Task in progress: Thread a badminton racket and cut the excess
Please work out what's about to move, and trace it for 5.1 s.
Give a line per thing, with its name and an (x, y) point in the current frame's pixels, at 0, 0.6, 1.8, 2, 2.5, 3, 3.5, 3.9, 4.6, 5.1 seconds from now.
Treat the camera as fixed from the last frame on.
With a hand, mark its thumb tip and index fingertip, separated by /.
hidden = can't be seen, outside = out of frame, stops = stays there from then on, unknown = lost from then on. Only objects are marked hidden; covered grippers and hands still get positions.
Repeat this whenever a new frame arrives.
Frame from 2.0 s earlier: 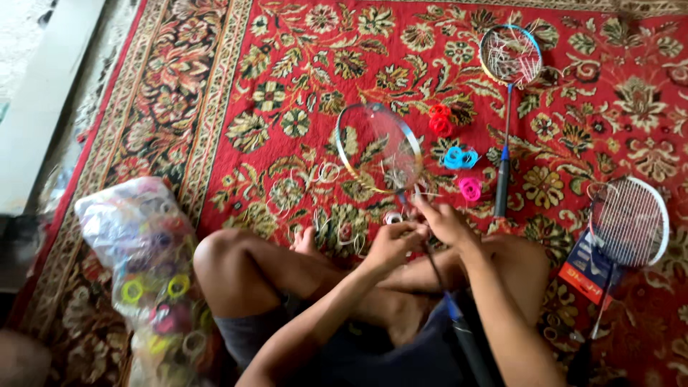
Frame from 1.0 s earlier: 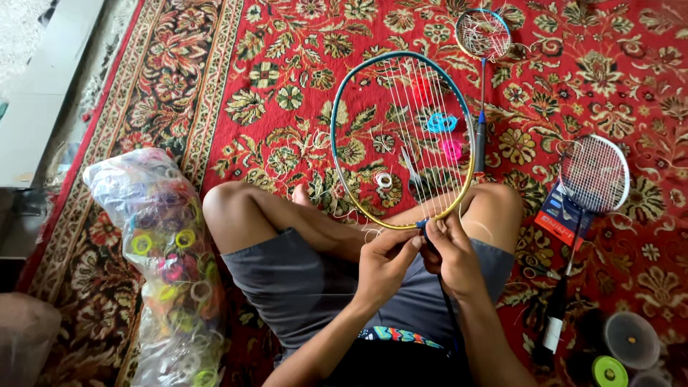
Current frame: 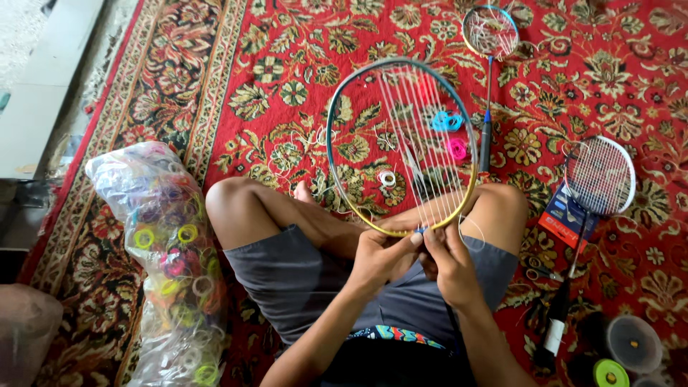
blue and yellow badminton racket: (404, 153) (406, 214) (400, 225) (400, 223) (403, 219) (413, 160) (416, 153) (529, 124) (471, 125) (449, 118)
white racket string: (418, 226) (370, 242) (362, 250) (363, 249) (359, 250) (406, 244) (398, 238) (407, 190) (411, 193) (431, 196)
left hand: (427, 235)/(421, 223) (356, 209)/(359, 211) (354, 171)/(351, 150) (359, 173)/(357, 151) (330, 159)/(336, 151) (407, 286)/(413, 289) (390, 255)/(383, 223) (288, 197)/(288, 195) (345, 198)/(354, 192) (398, 205)/(404, 196)
right hand: (431, 231)/(426, 217) (434, 279)/(430, 277) (430, 287)/(426, 285) (430, 286)/(426, 285) (429, 285)/(424, 282) (427, 235)/(434, 252) (415, 227)/(425, 260) (497, 191)/(506, 209) (479, 202)/(483, 206) (445, 198)/(457, 211)

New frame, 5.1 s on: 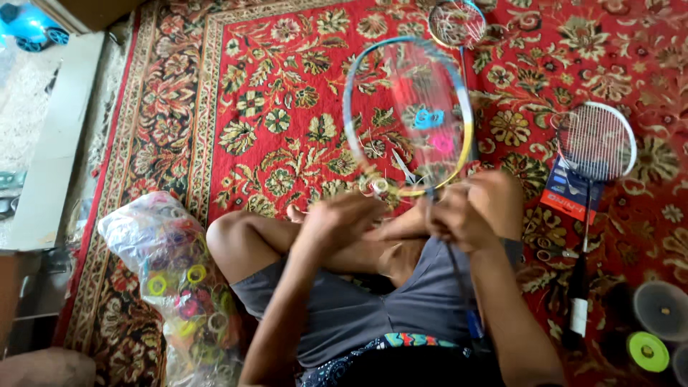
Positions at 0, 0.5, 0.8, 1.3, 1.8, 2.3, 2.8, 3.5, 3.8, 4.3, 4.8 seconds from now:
blue and yellow badminton racket: (411, 123) (506, 108) (453, 120) (456, 113) (402, 125) (449, 116) (412, 119) (429, 122) (397, 134) (370, 142) (363, 142)
white racket string: (403, 201) (425, 190) (405, 197) (410, 204) (404, 213) (418, 197) (410, 208) (392, 214) (380, 220) (383, 245) (386, 240)
left hand: (374, 216)/(378, 206) (311, 196)/(315, 189) (331, 183)/(332, 180) (344, 205)/(347, 201) (399, 212)/(404, 210) (309, 193)/(314, 188) (391, 213)/(392, 211) (257, 205)/(261, 199) (222, 224)/(230, 235) (357, 236)/(350, 222) (386, 233)/(382, 224)
right hand: (423, 200)/(437, 210) (488, 193)/(501, 203) (463, 199)/(479, 207) (445, 195)/(459, 204) (410, 208)/(417, 217) (439, 191)/(451, 202) (417, 203)/(408, 199) (422, 190)/(435, 205) (399, 198)/(416, 210) (399, 222)/(393, 212) (398, 233)/(387, 211)

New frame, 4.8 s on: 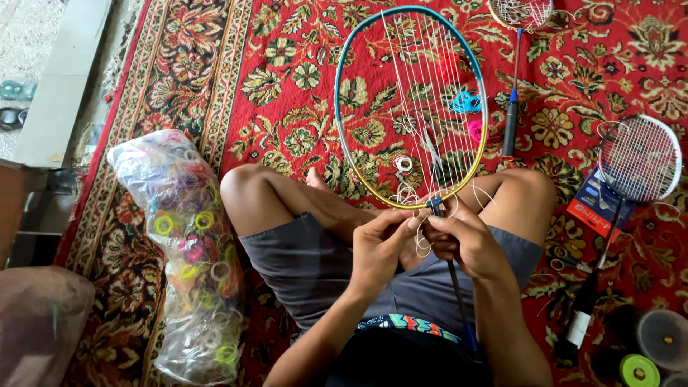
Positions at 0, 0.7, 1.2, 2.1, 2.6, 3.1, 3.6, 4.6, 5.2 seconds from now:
blue and yellow badminton racket: (413, 115) (409, 117) (410, 159) (413, 208) (410, 208) (411, 209) (416, 230) (417, 232) (408, 220)
white racket string: (419, 226) (417, 225) (406, 225) (389, 250) (388, 251) (390, 246) (408, 255) (414, 249) (420, 241)
left hand: (425, 219)/(421, 209) (422, 216)/(419, 207) (376, 189)/(386, 196) (358, 154)/(362, 157) (353, 153)/(329, 128) (357, 156)/(357, 142) (355, 156)/(361, 158) (380, 173)/(379, 159) (367, 164)/(365, 157)
right hand: (432, 221)/(422, 195) (430, 224)/(421, 192) (431, 243)/(428, 238) (438, 280)/(432, 271) (435, 277)/(430, 271) (436, 283)/(437, 269) (390, 168)/(379, 148) (398, 140)/(396, 133) (452, 154)/(446, 176)

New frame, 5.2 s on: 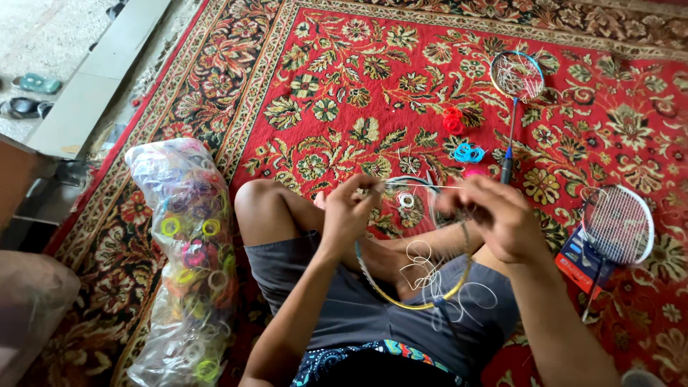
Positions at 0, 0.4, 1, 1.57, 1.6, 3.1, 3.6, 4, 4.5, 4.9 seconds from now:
blue and yellow badminton racket: (415, 247) (374, 218) (358, 206) (451, 259) (451, 262) (425, 283) (426, 283) (427, 283) (426, 283) (417, 282)
white racket string: (429, 263) (428, 246) (425, 245) (444, 270) (444, 270) (403, 275) (400, 273) (402, 273) (404, 277) (400, 279)
left hand: (384, 192)/(383, 186) (334, 163)/(333, 163) (316, 158)/(313, 155) (405, 199)/(405, 200) (404, 202)/(404, 204) (378, 214)/(383, 231) (367, 218)/(382, 221) (363, 223)/(375, 233) (366, 220)/(379, 228) (364, 213)/(376, 224)
right hand: (464, 190)/(457, 208) (500, 221)/(491, 228) (506, 270)/(499, 277) (425, 235)/(418, 228) (422, 231)/(418, 221) (395, 240)/(392, 240) (389, 204)/(387, 220) (384, 217)/(378, 222) (390, 227)/(386, 230) (385, 240)/(384, 231)

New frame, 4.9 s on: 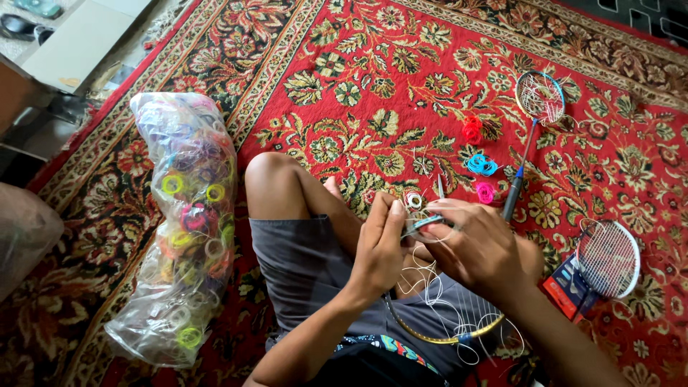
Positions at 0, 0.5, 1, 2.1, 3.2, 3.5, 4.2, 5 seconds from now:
blue and yellow badminton racket: (446, 283) (424, 260) (414, 275) (416, 275) (411, 273) (414, 273) (408, 277) (411, 280)
white racket string: (428, 277) (420, 269) (455, 276) (444, 265) (435, 268) (427, 268) (402, 264) (434, 280)
left hand: (396, 204)/(406, 217) (347, 191)/(360, 196) (448, 260)/(449, 255) (438, 254)/(433, 253) (428, 263)/(428, 262) (428, 277)/(423, 295) (315, 228)/(326, 235) (331, 218)/(334, 237)
right hand: (422, 235)/(425, 226) (428, 266)/(421, 267) (486, 250)/(475, 258) (450, 261)/(448, 262) (447, 258)/(445, 253) (445, 245)/(429, 231) (461, 214)/(463, 228) (444, 213)/(456, 214)

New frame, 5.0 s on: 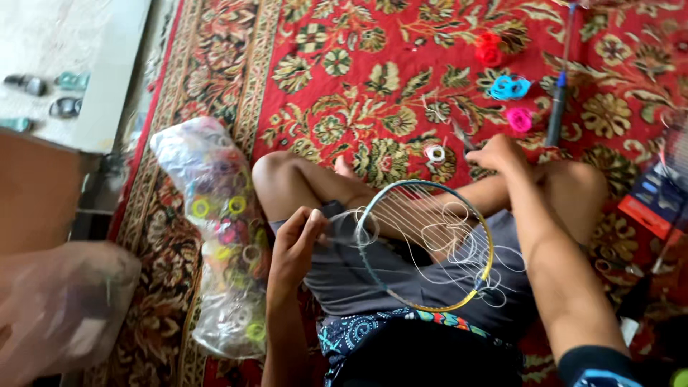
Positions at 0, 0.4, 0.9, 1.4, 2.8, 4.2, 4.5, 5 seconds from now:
blue and yellow badminton racket: (428, 248) (428, 248) (428, 248) (428, 248) (428, 248) (443, 243) (441, 244) (542, 161)
white racket string: (443, 247) (421, 243) (411, 248) (441, 253) (424, 247) (421, 244) (420, 247) (414, 116)
black-handled scissors: (467, 143) (488, 130) (435, 266) (420, 277) (473, 158) (461, 162) stops
left hand: (318, 212)/(327, 229) (291, 237)/(294, 235) (346, 221)/(346, 213) (377, 229)/(374, 228) (281, 206)/(287, 202) (293, 192)/(297, 158) (339, 206)/(314, 160) (276, 214)/(273, 203)
right hand: (467, 159)/(485, 155) (495, 161)/(487, 161) (425, 299)/(434, 277) (425, 319)/(435, 297) (473, 164)/(471, 157) (500, 299)/(506, 297) (499, 300)/(504, 299) (555, 256)/(554, 260)

